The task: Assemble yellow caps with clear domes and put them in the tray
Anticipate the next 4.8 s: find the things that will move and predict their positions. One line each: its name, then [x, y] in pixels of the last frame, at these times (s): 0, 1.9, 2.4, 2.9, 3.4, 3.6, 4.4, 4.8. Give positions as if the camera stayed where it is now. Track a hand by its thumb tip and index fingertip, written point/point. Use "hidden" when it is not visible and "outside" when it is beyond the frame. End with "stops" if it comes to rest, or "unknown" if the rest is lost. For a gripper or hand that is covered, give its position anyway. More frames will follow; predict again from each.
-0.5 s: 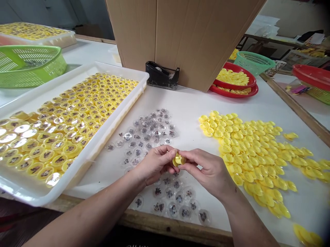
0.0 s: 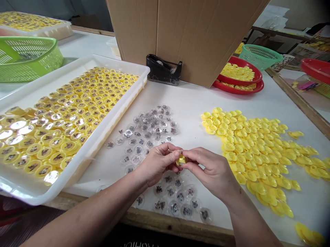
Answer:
yellow cap with clear dome: [181, 160] [74, 132] hidden hidden hidden hidden hidden hidden
yellow cap: hidden hidden hidden [254, 186] [214, 179] [178, 169] [166, 144] [169, 146]
left hand: [183, 152]/[181, 154] [73, 136]/[83, 130] [74, 150]/[87, 146] [141, 169]/[148, 153] [180, 158]/[179, 157] [179, 158]/[184, 167] [161, 139]/[166, 137] [164, 143]/[170, 138]

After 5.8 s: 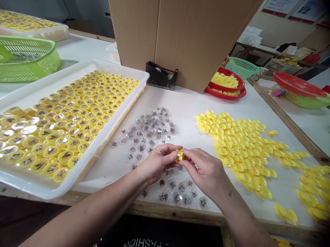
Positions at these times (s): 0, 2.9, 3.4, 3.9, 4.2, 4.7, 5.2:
yellow cap: hidden [206, 127] [171, 140] [157, 128] [165, 138] [178, 148] [176, 149]
clear printed dome: hidden hidden hidden [171, 139] [185, 149] [181, 145] [177, 148]
left hand: [181, 152]/[181, 149] [96, 119]/[97, 112] [168, 132]/[173, 135] [155, 126]/[158, 122] [165, 135]/[165, 132] [179, 147]/[181, 140] [178, 151]/[180, 143]
right hand: [185, 158]/[179, 153] [206, 130]/[208, 129] [174, 144]/[171, 135] [173, 142]/[169, 141] [184, 143]/[182, 148] [185, 145]/[181, 141] [180, 153]/[176, 145]

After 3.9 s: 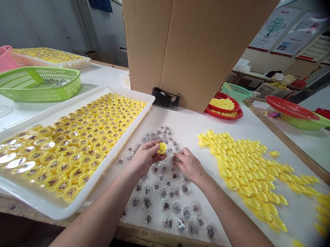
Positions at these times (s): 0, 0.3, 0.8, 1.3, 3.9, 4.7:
yellow cap: [162, 148] [170, 157] [182, 168] [180, 169] hidden hidden
clear printed dome: [175, 158] [188, 169] [184, 165] [181, 168] hidden hidden
yellow cap: hidden hidden hidden hidden [210, 148] [176, 158]
left hand: [160, 146]/[163, 142] [169, 154]/[170, 152] [184, 168]/[185, 160] [182, 171]/[183, 162] unknown
right hand: [176, 162]/[172, 160] [188, 163]/[185, 168] [189, 165]/[184, 161] [184, 173]/[181, 165] [209, 150]/[207, 146] [180, 159]/[176, 152]

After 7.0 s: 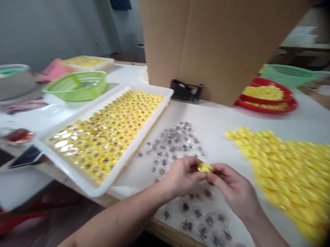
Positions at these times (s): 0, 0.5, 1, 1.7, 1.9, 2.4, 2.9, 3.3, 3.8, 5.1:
yellow cap: [205, 168] [152, 132] [124, 144] hidden hidden hidden hidden hidden hidden hidden
clear printed dome: [205, 167] [152, 130] hidden hidden hidden hidden hidden hidden hidden hidden
yellow cap: hidden hidden hidden [240, 142] [239, 142] [211, 160] [188, 159] [186, 155] [196, 166] [196, 170]
clear printed dome: hidden hidden hidden hidden hidden hidden hidden [204, 170] [197, 165] [197, 169]
left hand: [206, 176]/[204, 170] [153, 139]/[154, 129] [120, 149]/[128, 145] [189, 175]/[194, 172] [192, 164]/[194, 163] [189, 162]/[188, 161] [185, 156]/[189, 154] [183, 156]/[187, 149] [194, 167]/[196, 159] [198, 176]/[197, 164]

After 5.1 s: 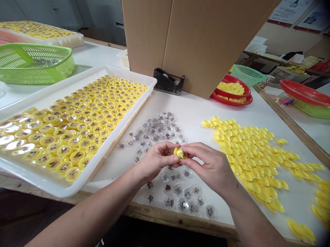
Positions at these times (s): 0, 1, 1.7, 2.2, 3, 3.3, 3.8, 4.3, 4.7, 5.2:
yellow cap: [179, 154] [177, 153] [134, 123] [95, 133] hidden hidden hidden hidden hidden hidden
clear printed dome: [180, 153] [177, 152] [134, 122] hidden hidden hidden hidden hidden hidden hidden
yellow cap: hidden hidden hidden hidden [226, 153] [206, 149] [174, 147] [175, 149] [184, 161] [184, 163]
left hand: [181, 159]/[180, 149] [182, 158]/[178, 151] [134, 129]/[135, 119] [90, 134]/[99, 131] [180, 153]/[180, 151] [180, 145]/[180, 145] [174, 142]/[175, 141] [171, 143]/[177, 142] [185, 154]/[188, 155] [185, 154]/[186, 160]
right hand: [185, 158]/[179, 152] [181, 158]/[181, 150] [191, 154]/[191, 145] [203, 149]/[201, 143] [225, 150]/[230, 153] [206, 152]/[210, 149] [194, 170]/[186, 162] [196, 172]/[195, 166] [194, 166]/[192, 157] [192, 167]/[182, 157]

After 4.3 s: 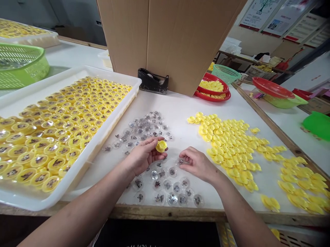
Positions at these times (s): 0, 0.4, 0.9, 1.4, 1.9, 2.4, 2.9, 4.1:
yellow cap: [161, 146] [170, 156] [170, 158] [170, 155] [171, 153] [172, 153] [168, 154] [58, 126]
clear printed dome: [181, 161] [174, 155] [172, 157] [172, 155] [172, 153] [173, 153] [169, 154] hidden
left hand: [157, 141]/[163, 139] [169, 150]/[174, 150] [170, 150]/[172, 155] [168, 150]/[172, 149] [169, 150]/[171, 148] [170, 154]/[171, 148] [174, 156]/[172, 150] [63, 127]/[69, 122]
right hand: [183, 165]/[181, 160] [179, 159]/[175, 152] [176, 161]/[167, 152] [174, 160]/[172, 153] [171, 160]/[175, 156] [172, 159]/[173, 151] [168, 161]/[171, 152] unknown

